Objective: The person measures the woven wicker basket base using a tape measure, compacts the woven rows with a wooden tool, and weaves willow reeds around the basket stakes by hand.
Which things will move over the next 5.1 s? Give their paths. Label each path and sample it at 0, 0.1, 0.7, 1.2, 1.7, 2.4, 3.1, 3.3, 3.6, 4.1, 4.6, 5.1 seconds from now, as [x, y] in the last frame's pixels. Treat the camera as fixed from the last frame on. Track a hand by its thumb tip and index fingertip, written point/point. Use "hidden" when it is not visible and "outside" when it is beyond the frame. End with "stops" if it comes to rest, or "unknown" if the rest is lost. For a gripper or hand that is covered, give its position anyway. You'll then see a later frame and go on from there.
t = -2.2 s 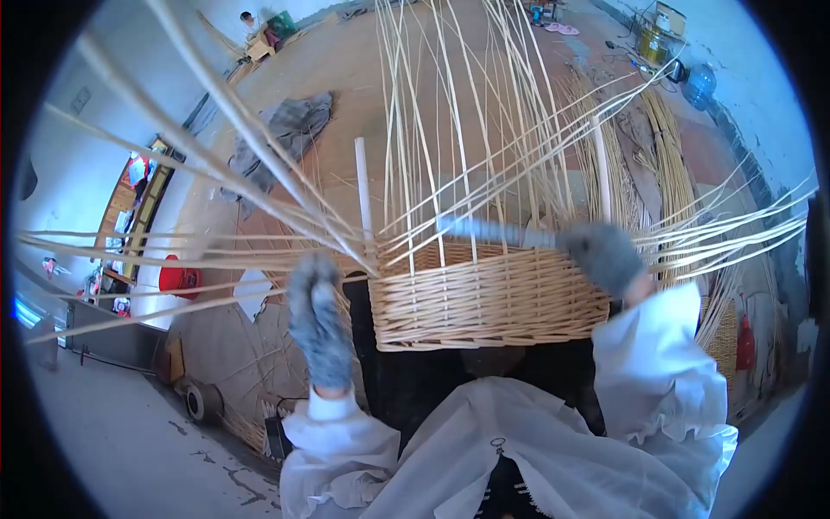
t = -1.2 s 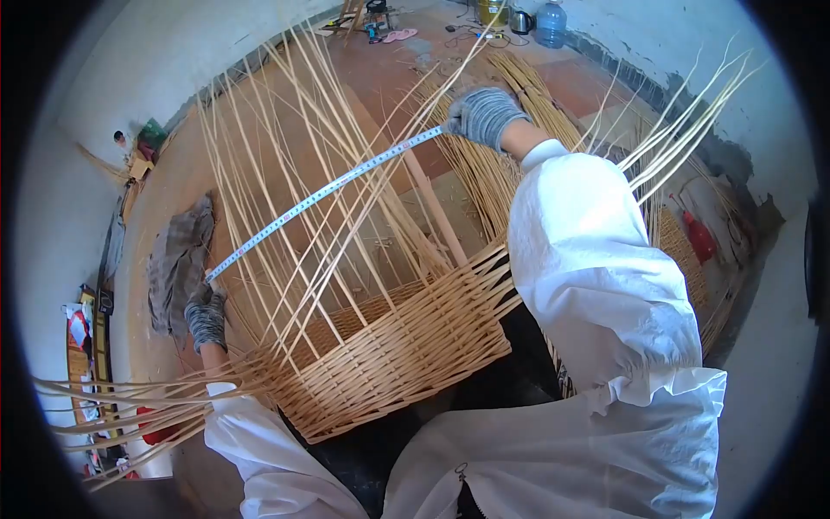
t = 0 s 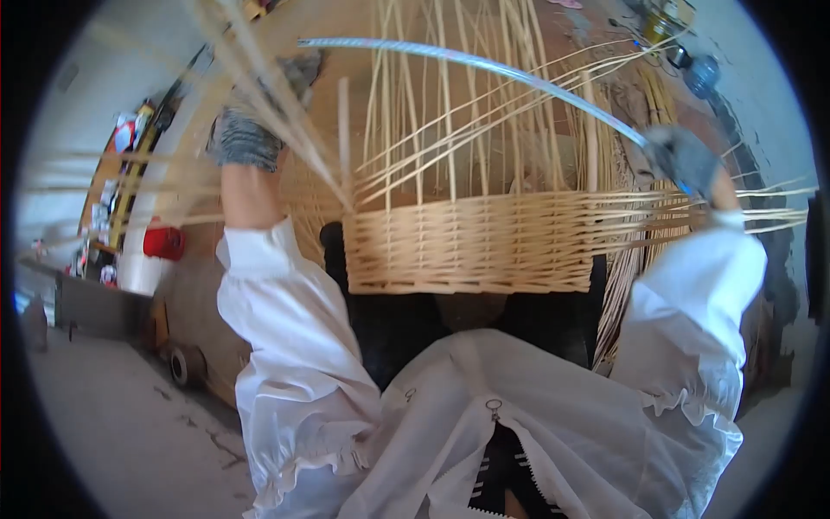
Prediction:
woven wicker basket: [467, 244] [467, 244] [467, 244] [484, 240] [474, 241] [447, 239] [504, 222] [488, 216] [485, 204] [477, 226] [465, 224] [465, 227]
blue tape measure: [677, 179] [705, 237] [665, 294] [633, 304] [614, 289] [574, 406] [617, 226] [645, 208] [674, 251] [650, 221] [621, 216] [613, 217]
left hand: [265, 65]/[290, 66] [210, 159]/[235, 125] [339, 293]/[339, 279] [348, 294]/[346, 284] [341, 294]/[337, 282] [326, 292]/[316, 282] [316, 238]/[314, 239] [320, 215]/[320, 218] [319, 210]/[321, 210] [334, 235]/[320, 215] [328, 227]/[320, 213] [327, 216]/[320, 210]
right hand: [648, 145]/[648, 160] [672, 215]/[674, 232] [630, 320]/[630, 322] [625, 310]/[622, 312] [619, 307]/[616, 304] [596, 399]/[589, 405] [688, 230]/[673, 248] [721, 228]/[704, 253] [712, 256]/[698, 276] [603, 248]/[615, 262] [553, 234]/[581, 263] [556, 237]/[567, 245]

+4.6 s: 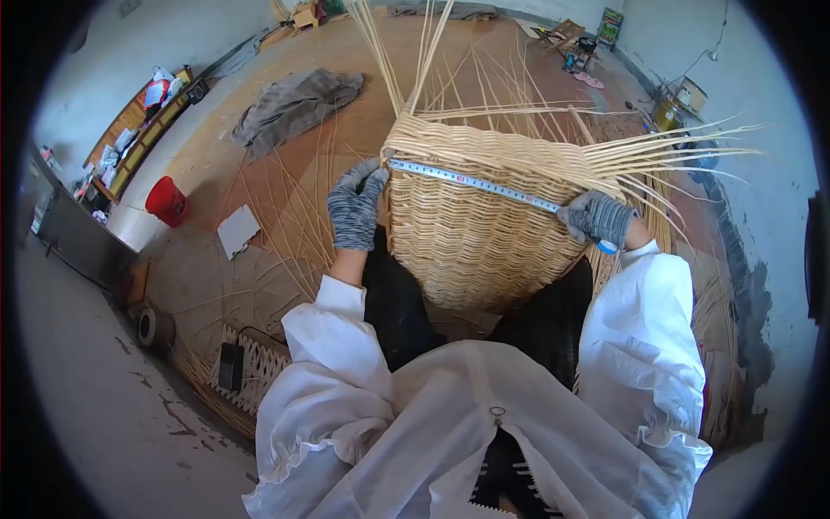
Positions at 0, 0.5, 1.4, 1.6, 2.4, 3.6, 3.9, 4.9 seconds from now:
woven wicker basket: [482, 214] [483, 216] [509, 209] [507, 214] [515, 215] [494, 213] [554, 217] [545, 212]
blue tape measure: [604, 244] [597, 246] [607, 260] [633, 240] [619, 235] [594, 355] stops
left hand: [384, 175]/[379, 164] [387, 165]/[380, 161] [385, 161]/[384, 153] [364, 162]/[360, 155] [363, 158]/[358, 150] [378, 157]/[388, 129] [445, 158]/[430, 156] [437, 156]/[430, 162]
right hand: [558, 210]/[577, 236] [559, 218]/[566, 230] [625, 230]/[617, 233] [655, 225]/[650, 224] [645, 226]/[643, 214] [540, 430]/[544, 430] [562, 419]/[568, 417] [707, 322]/[715, 314]

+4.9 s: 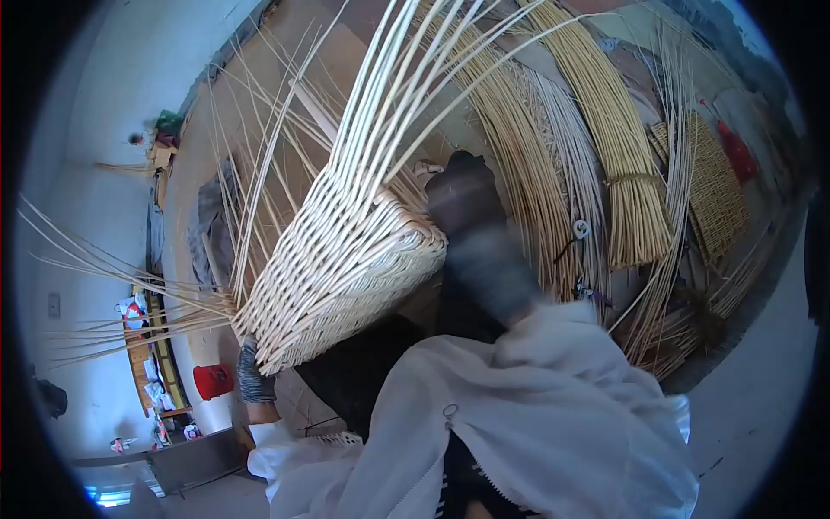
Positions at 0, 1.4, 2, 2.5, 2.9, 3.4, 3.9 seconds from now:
woven wicker basket: [340, 275] [343, 272] [308, 272] [194, 338] [204, 350] [221, 344] [241, 325]
wooden mallet with black handle: hidden [561, 83] [469, 122] hidden hidden [34, 295] hidden
left hand: [249, 340]/[259, 328] [249, 340]/[254, 328] [260, 335]/[245, 321] [187, 308]/[130, 282] [185, 311]/[134, 285] [206, 323]/[158, 294] [215, 293]/[179, 274]
right hand: [632, 212]/[635, 198] [488, 171]/[496, 178] [452, 187]/[444, 166] unknown

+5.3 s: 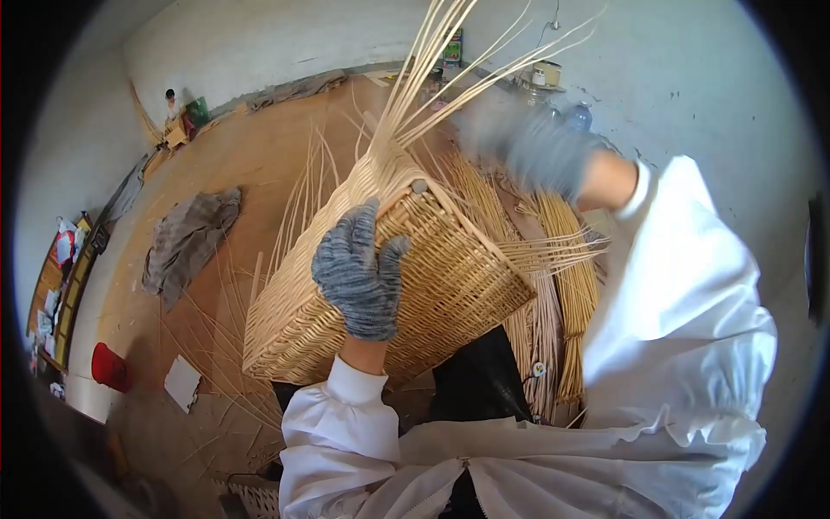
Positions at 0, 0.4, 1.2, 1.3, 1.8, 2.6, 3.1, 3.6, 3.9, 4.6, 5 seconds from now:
woven wicker basket: [402, 283] [408, 292] [439, 280] [437, 276] [427, 278] [370, 329] [342, 326] [341, 320] [338, 323] [329, 314] [328, 302]
wooden mallet with black handle: hidden [458, 213] [520, 248] [572, 251] [591, 250] [395, 193] [324, 152] [279, 155] [285, 208] [302, 184] [324, 154]
left hand: [412, 235]/[371, 205] [417, 246]/[375, 216] [416, 246]/[387, 215] [419, 244]/[386, 216] [276, 324]/[295, 320] [270, 370]/[289, 351] [265, 381]/[294, 358] [266, 377]/[293, 356] [266, 375]/[297, 354] [279, 354]/[287, 356] [260, 358]/[289, 362]
right hand: [496, 138]/[480, 121] [516, 208]/[526, 218] [528, 272]/[530, 281] [565, 274]/[560, 286] [577, 274]/[567, 272] [416, 205]/[420, 215] [331, 125]/[334, 132] [306, 150]/[306, 156] [314, 188]/[316, 193] [326, 187]/[330, 192] [342, 141]/[343, 145]

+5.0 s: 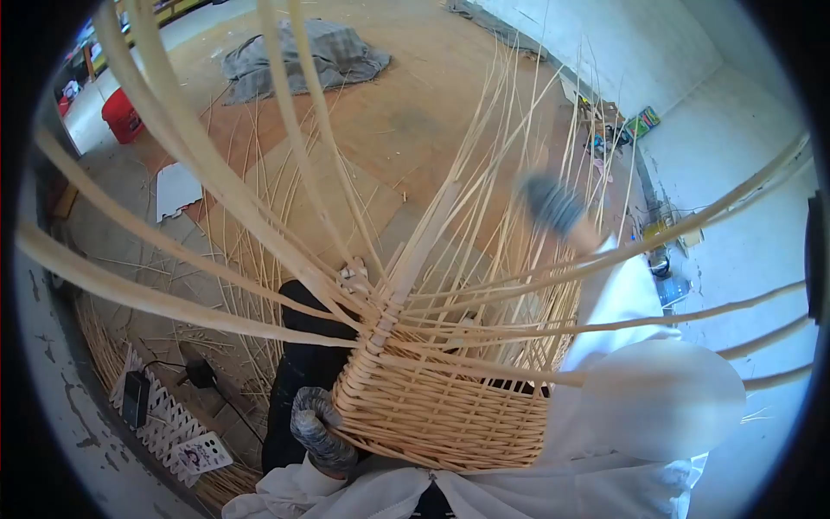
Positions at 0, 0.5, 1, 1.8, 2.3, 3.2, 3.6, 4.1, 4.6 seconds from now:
woven wicker basket: [444, 409] [438, 397] [443, 401] [463, 421] [460, 417] [474, 420] [472, 406] [475, 403] [575, 333]
wooden mallet with black handle: [534, 162] [516, 118] [584, 110] [704, 376] [511, 501] [418, 498] [551, 476] hidden hidden
left hand: [303, 408]/[334, 421] [307, 399]/[334, 413] [309, 396]/[333, 410] [346, 432]/[336, 419] [352, 432]/[335, 418] [348, 429]/[349, 423] [341, 284]/[362, 266] [396, 228]/[425, 233] [498, 190]/[528, 194]
right hand: [564, 173]/[561, 179] [550, 171]/[538, 171] [534, 161]/[533, 168] [658, 403]/[651, 380] [479, 515]/[470, 492] [404, 510]/[408, 490] [535, 471]/[529, 478] [601, 356]/[605, 361] [686, 257]/[691, 264]

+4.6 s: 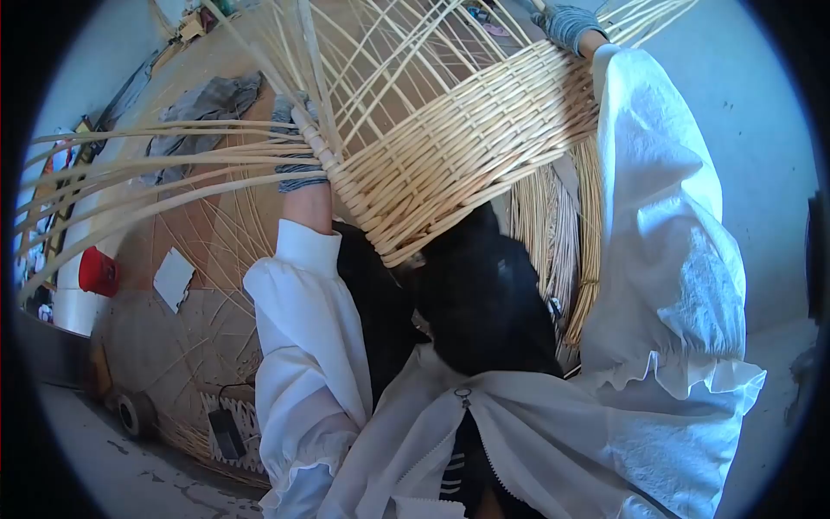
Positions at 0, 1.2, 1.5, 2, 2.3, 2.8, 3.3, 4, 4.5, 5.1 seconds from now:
woven wicker basket: [460, 145] [517, 102] [565, 79] [495, 142] [601, 122] [606, 89] [590, 80] [564, 80] [560, 89] [615, 14]
blue tape measure: hidden hidden hidden [621, 240] [621, 240] [627, 226] [634, 209] [628, 32] [630, 35] [675, 10]
left hand: [289, 100]/[314, 84] [257, 54]/[293, 33] [300, 6]/outside [298, 80]/[318, 74] [593, 110]/[578, 76] [609, 109]/[590, 73] [606, 104]/[587, 63] [545, 72]/[517, 20] [558, 69]/[542, 57] [626, 18]/[605, 23]
right hand: [530, 20]/[548, 24] [598, 32]/[612, 48] [623, 51]/[615, 54] [716, 84]/[693, 71] [655, 267]/[647, 259] [598, 237]/[599, 233] [634, 221]/[624, 217] [585, 25]/[591, 38] [586, 16]/[590, 36] [628, 67]/[610, 37]

